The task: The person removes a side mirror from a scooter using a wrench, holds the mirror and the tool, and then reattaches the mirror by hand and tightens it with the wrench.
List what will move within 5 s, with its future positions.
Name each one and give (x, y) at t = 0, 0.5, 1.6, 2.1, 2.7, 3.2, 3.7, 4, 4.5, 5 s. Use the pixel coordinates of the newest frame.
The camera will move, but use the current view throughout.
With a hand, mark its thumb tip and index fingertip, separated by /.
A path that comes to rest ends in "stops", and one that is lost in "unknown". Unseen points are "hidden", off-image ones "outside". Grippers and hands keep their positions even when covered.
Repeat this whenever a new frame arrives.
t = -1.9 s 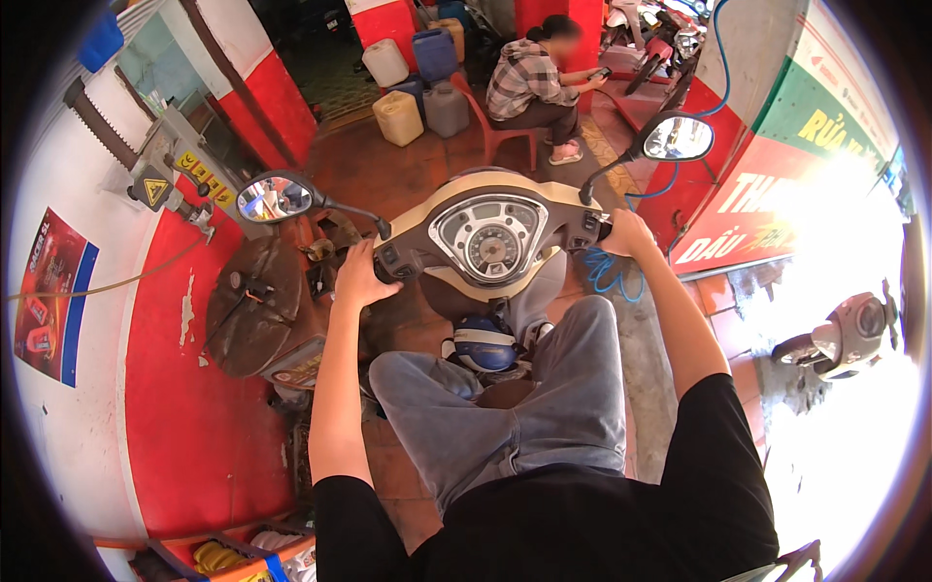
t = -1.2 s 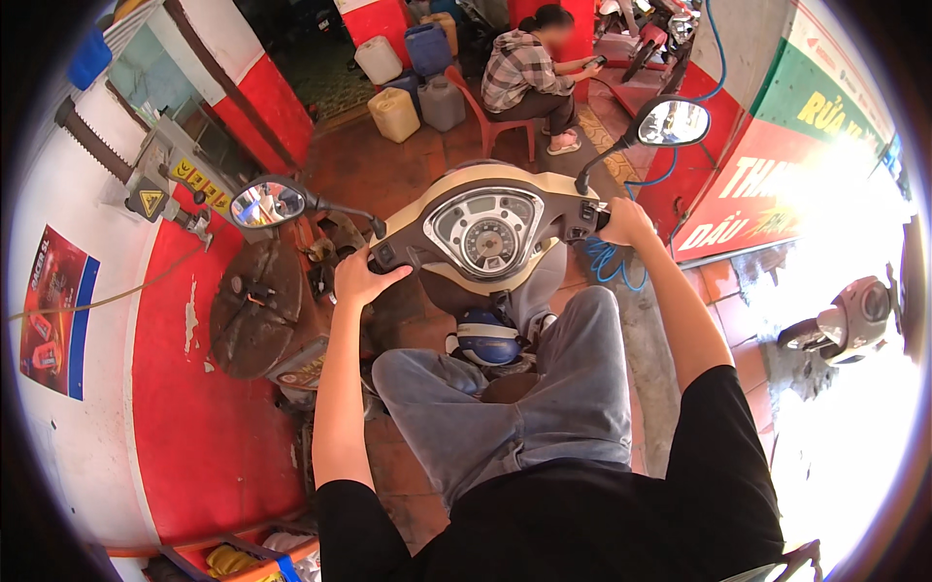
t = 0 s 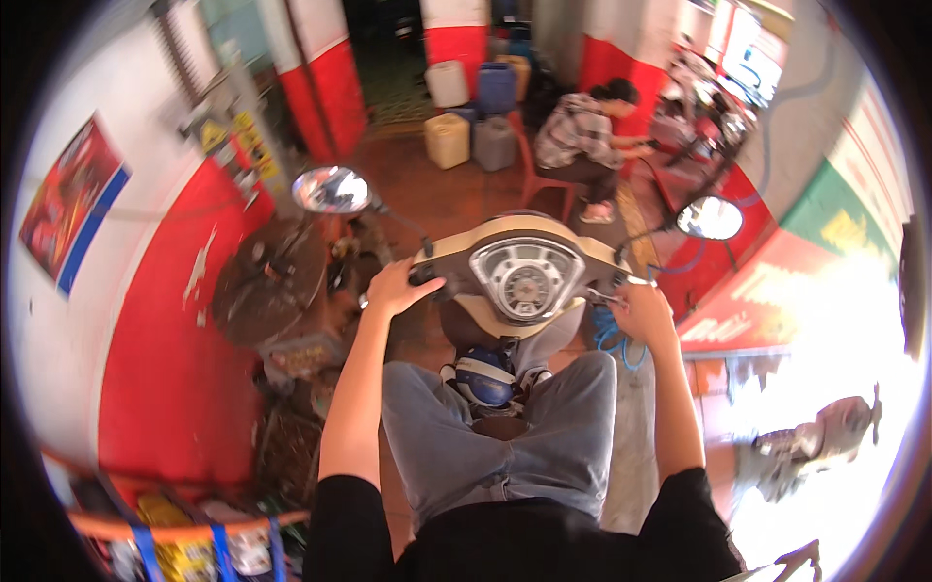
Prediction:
silver wrench: (607, 298) (434, 224) (428, 229) (426, 226) (429, 223) (436, 222) (436, 219) (437, 216) (440, 221) (424, 214)
left hand: (443, 283)/(420, 262) (446, 287)/(421, 264) (430, 255)/(423, 252) (429, 250)/(420, 245) (434, 250)/(425, 244) (437, 249)/(432, 245) (433, 248)/(431, 242) (435, 245)/(429, 240) (435, 249)/(431, 248) (429, 238)/(432, 237)
right hand: (613, 305)/(620, 299) (431, 252)/(443, 240) (427, 248)/(438, 245) (425, 243)/(430, 244) (430, 242)/(433, 239) (435, 241)/(435, 234) (433, 242)/(431, 232) (432, 237)/(429, 231) (434, 242)/(434, 232) (427, 231)/(429, 225)

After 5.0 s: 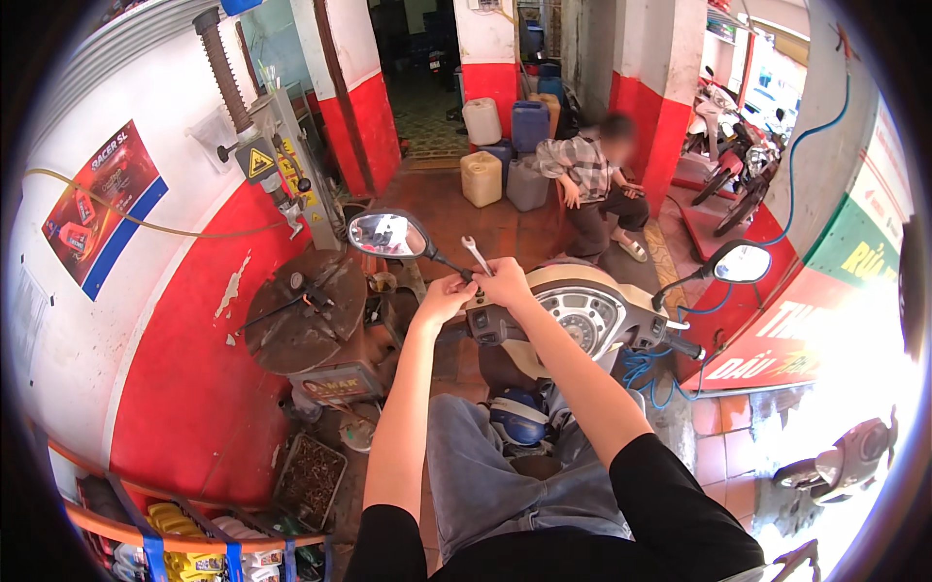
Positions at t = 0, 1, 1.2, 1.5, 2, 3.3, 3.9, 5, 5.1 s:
black oval side mirror: (387, 234) (393, 232) (390, 233) (393, 229) (390, 232) (389, 234) (392, 236) (383, 258) (387, 260)
silver wrench: (478, 258) (482, 237) (487, 254) (471, 244) (502, 302) (495, 307) (507, 287) (470, 313) (467, 311)
left hand: (482, 282)/(484, 281) (476, 276)/(478, 282) (476, 274)/(475, 284) (467, 274)/(465, 271) (467, 298)/(470, 276) (446, 227)/(438, 246) (449, 230)/(440, 249) (439, 242)/(434, 264) (440, 242)/(435, 263)
right hand: (481, 275)/(481, 269) (471, 255)/(471, 257) (477, 267)/(477, 273) (469, 257)/(469, 268) (510, 310)/(504, 310) (495, 308)/(483, 303) (506, 289)/(495, 287) (458, 323)/(482, 297) (453, 325)/(483, 297)

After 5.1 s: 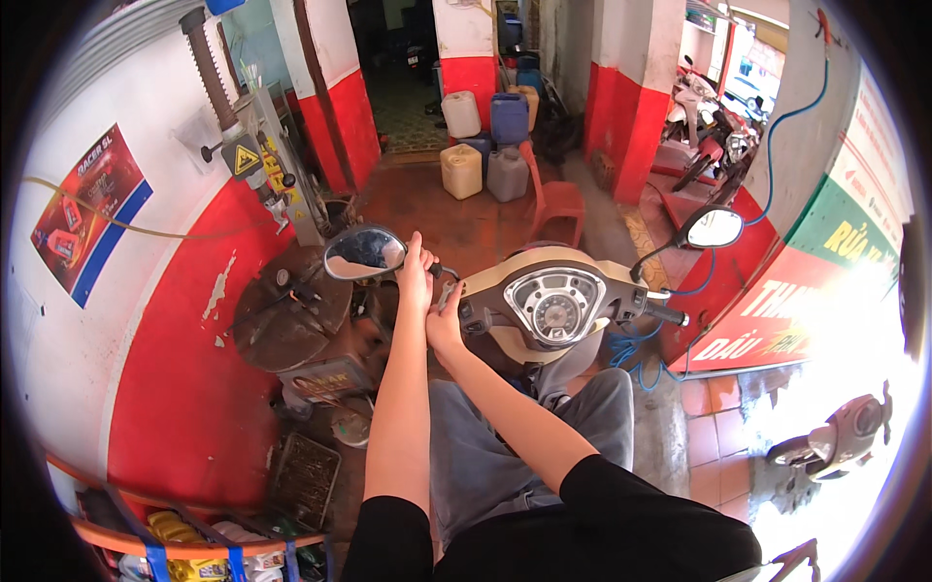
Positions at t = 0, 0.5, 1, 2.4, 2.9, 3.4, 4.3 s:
silver wrench: (446, 300) (472, 301) (471, 300) (449, 319) (441, 308) (444, 307) (480, 289)
right hand: (433, 314)/(460, 285) (478, 315)/(465, 286) (474, 301)/(461, 281) (443, 318)/(462, 284) (418, 304)/(461, 285) (430, 313)/(461, 288) (480, 290)/(465, 282)

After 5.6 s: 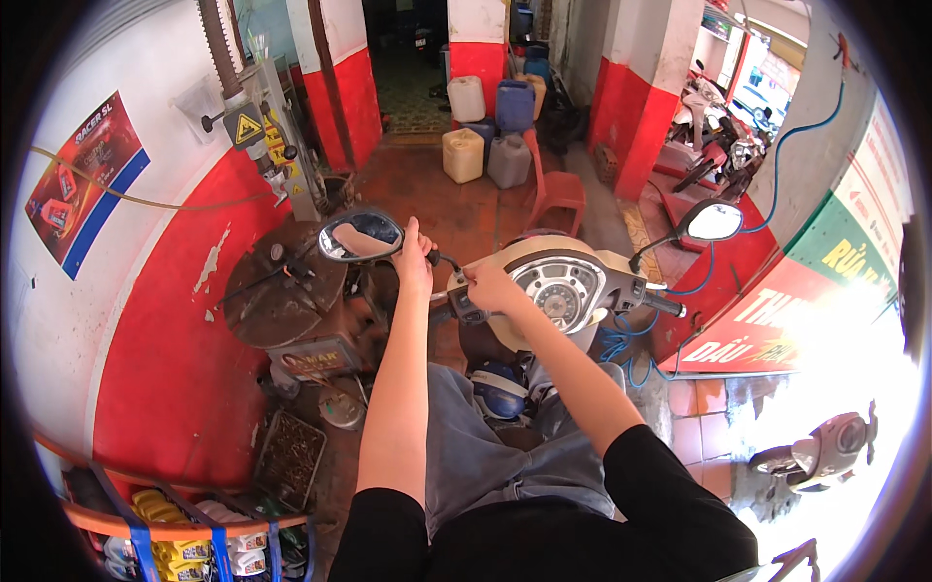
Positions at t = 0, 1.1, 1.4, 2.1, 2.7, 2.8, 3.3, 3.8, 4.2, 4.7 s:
black oval side mirror: (361, 236) (355, 234) (375, 203) (432, 265) (374, 205) (398, 188) (502, 206) (365, 214) (488, 183) (350, 230)
silver wrench: (470, 282) (521, 257) (555, 239) (554, 235) (520, 234) stops
left hand: (411, 218)/(411, 242) (411, 217)/(406, 238) (427, 205)/(414, 224) (462, 242)/(456, 253) (427, 216)/(419, 231) (438, 214)/(430, 226) (484, 238)/(475, 240) (423, 221)/(418, 239) (478, 228)/(470, 239) (421, 223)/(420, 240)
right hand: (471, 281)/(458, 272) (521, 265)/(520, 256) (552, 235)/(560, 262) (547, 241)/(558, 264) (516, 242)/(536, 240) stops

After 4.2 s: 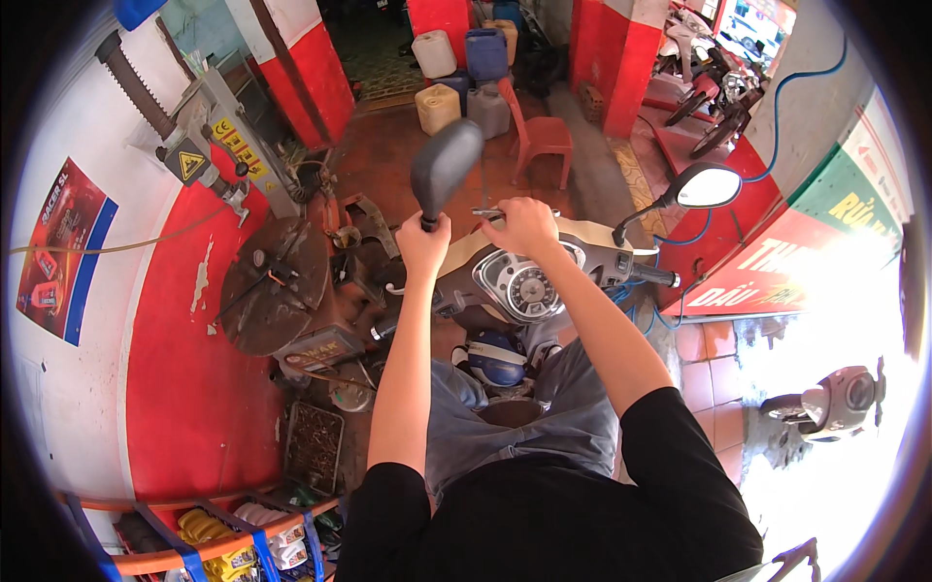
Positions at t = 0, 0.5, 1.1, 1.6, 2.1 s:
black oval side mirror: (446, 164) (310, 243) (437, 238) (379, 165) (363, 290)
left hand: (441, 215)/(435, 228) (382, 219)/(384, 238) (426, 232)/(424, 237) (416, 205)/(406, 224) (394, 234)/(405, 249)

